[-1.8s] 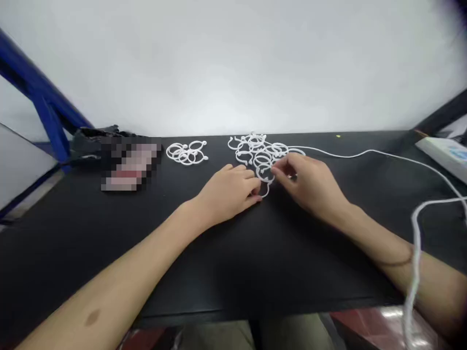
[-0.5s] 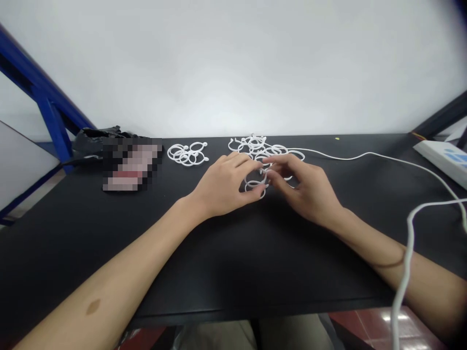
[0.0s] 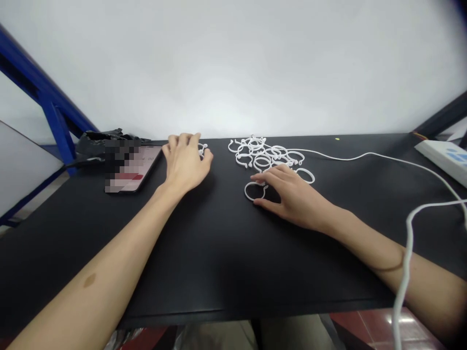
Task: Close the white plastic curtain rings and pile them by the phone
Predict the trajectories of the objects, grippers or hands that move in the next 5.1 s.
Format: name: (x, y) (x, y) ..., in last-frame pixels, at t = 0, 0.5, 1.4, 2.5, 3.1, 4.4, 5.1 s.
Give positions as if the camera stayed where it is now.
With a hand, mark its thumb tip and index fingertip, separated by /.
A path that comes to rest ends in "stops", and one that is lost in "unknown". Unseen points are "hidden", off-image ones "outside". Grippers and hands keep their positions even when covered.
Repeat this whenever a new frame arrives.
white plastic curtain ring: hidden hidden hidden hidden (263, 169) (256, 179) (215, 177)
left hand: (209, 150)/(206, 138) (249, 176)/(254, 177) (250, 170)/(255, 172) (267, 196)/(260, 176) (207, 155)/(204, 142) (260, 187)/(263, 171) (229, 164)/(233, 155)
right hand: (257, 200)/(250, 182) (258, 193)/(255, 170) (265, 182)/(257, 172) (271, 175)/(263, 177) (264, 180)/(264, 175) (267, 176)/(264, 177) (246, 192)/(246, 176)

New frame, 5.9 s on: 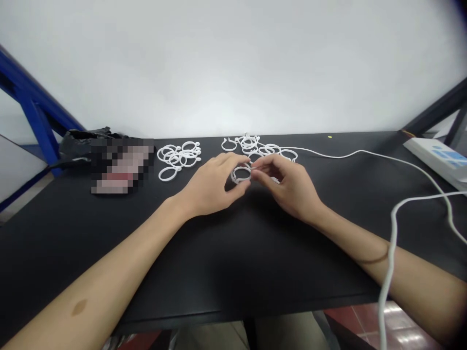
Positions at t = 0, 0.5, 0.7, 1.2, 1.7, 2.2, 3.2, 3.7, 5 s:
white plastic curtain ring: hidden hidden hidden hidden (241, 178) (250, 181) (238, 184) hidden hidden
white plastic curtain ring: (229, 145) (229, 145) (229, 145) (229, 145) (229, 145) (229, 145) (229, 145) (229, 145) (244, 175)
left hand: (248, 181)/(252, 163) (253, 187)/(251, 170) (252, 189)/(251, 168) (253, 191)/(249, 172) (199, 154)/(197, 142) (256, 199)/(253, 170) (250, 194)/(243, 181) (204, 161)/(203, 143) (247, 183)/(246, 185)
right hand: (252, 173)/(254, 170) (253, 174)/(256, 173) (253, 176)/(256, 176) (255, 178)/(252, 176) (244, 184)/(235, 175) (250, 179)/(252, 177) (252, 183)/(250, 181) (232, 167)/(231, 157) (256, 173)/(254, 171)

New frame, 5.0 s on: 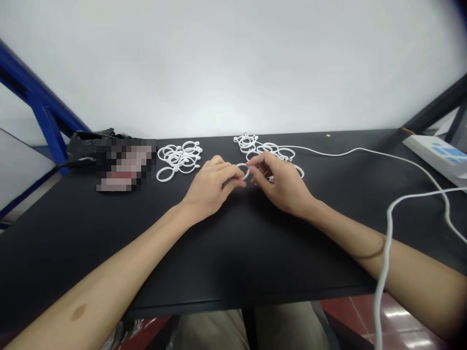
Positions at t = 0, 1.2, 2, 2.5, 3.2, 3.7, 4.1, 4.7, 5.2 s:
white plastic curtain ring: hidden (253, 163) (238, 170) (230, 182) (236, 182) (207, 163) (203, 160) (201, 159) (199, 159)
white plastic curtain ring: hidden hidden hidden hidden hidden hidden hidden (248, 171) (235, 178)
left hand: (243, 180)/(242, 182) (205, 162)/(202, 161) (236, 169)/(236, 173) (230, 168)/(237, 176) (248, 185)/(245, 178) (214, 162)/(209, 148) (207, 163)/(205, 155) (233, 169)/(230, 160) (233, 167)/(234, 171)
right hand: (252, 170)/(250, 168) (249, 175)/(246, 174) (243, 177)/(236, 166) (243, 179)/(235, 176) (251, 173)/(243, 177) (240, 157)/(247, 137) (234, 155)/(237, 142) (247, 181)/(246, 142) (245, 175)/(242, 172)

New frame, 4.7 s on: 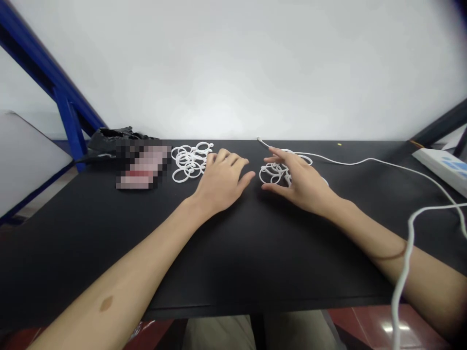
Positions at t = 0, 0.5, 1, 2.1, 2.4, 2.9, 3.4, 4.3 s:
white plastic curtain ring: (268, 176) (255, 182) (262, 175) hidden hidden hidden hidden hidden
white plastic curtain ring: hidden hidden hidden hidden (265, 177) (265, 166) (261, 171) (258, 178)
left hand: (253, 173)/(248, 164) (253, 171)/(253, 175) (264, 182)/(260, 184) (229, 162)/(228, 160) (251, 180)/(252, 172) (260, 171)/(260, 173) (254, 167)/(255, 177) (268, 182)/(263, 168)
right hand: (265, 185)/(267, 148) (267, 179)/(263, 176) (272, 173)/(266, 168) (266, 181)/(264, 173) (267, 179)/(261, 177) (268, 180)/(266, 181) (273, 176)/(262, 158) (272, 175)/(266, 173)

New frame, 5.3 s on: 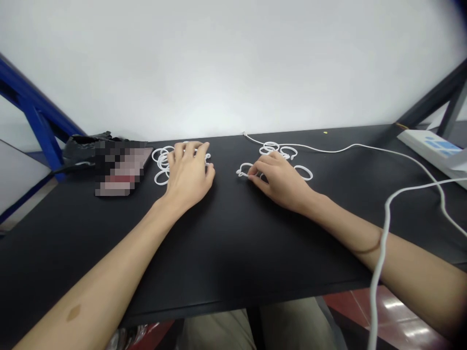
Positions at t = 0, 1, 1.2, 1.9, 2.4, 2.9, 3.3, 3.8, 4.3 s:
white plastic curtain ring: hidden hidden hidden (268, 180) (254, 179) (251, 183) (249, 183) (245, 170) (238, 167)
white plastic curtain ring: hidden hidden hidden (277, 176) (257, 180) (249, 182) stops
left hand: (211, 163)/(211, 145) (245, 182)/(242, 185) (243, 182)/(242, 185) (205, 155)/(203, 158) (237, 180)/(240, 173) (244, 187)/(243, 182) (240, 186)/(242, 180) (239, 171)/(241, 171) (234, 159)/(236, 178)
right hand: (251, 176)/(251, 179) (247, 170)/(241, 167) (249, 170)/(243, 169) (267, 155)/(269, 165) (254, 172)/(246, 173) (263, 170)/(256, 167) (263, 185)/(262, 180) (255, 173)/(257, 174) (253, 174)/(246, 164)

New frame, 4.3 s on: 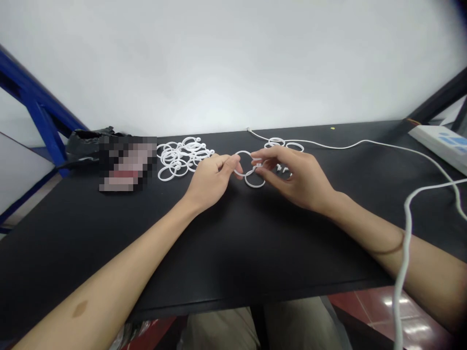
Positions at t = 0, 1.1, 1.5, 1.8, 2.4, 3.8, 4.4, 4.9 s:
white plastic curtain ring: (244, 163) (209, 145) hidden hidden hidden hidden hidden hidden
white plastic curtain ring: (255, 179) (255, 179) (248, 179) (243, 181) (243, 180) hidden hidden hidden
white plastic curtain ring: hidden hidden hidden hidden hidden (269, 149) (244, 175) (244, 169)
white plastic curtain ring: hidden hidden hidden hidden hidden (276, 140) (243, 159) (231, 163)
left hand: (240, 154)/(241, 175) (216, 150)/(209, 139) (232, 163)/(230, 151) (250, 190)/(245, 178) (250, 188)/(245, 176) (232, 169)/(230, 157) (233, 171)/(241, 156) (230, 167)/(229, 171)
right hand: (259, 170)/(252, 160) (265, 174)/(251, 162) (260, 177)/(251, 173) (256, 180)/(252, 177) (256, 178)/(253, 178) (278, 153)/(278, 152) (258, 175)/(255, 172) (259, 171)/(256, 167)

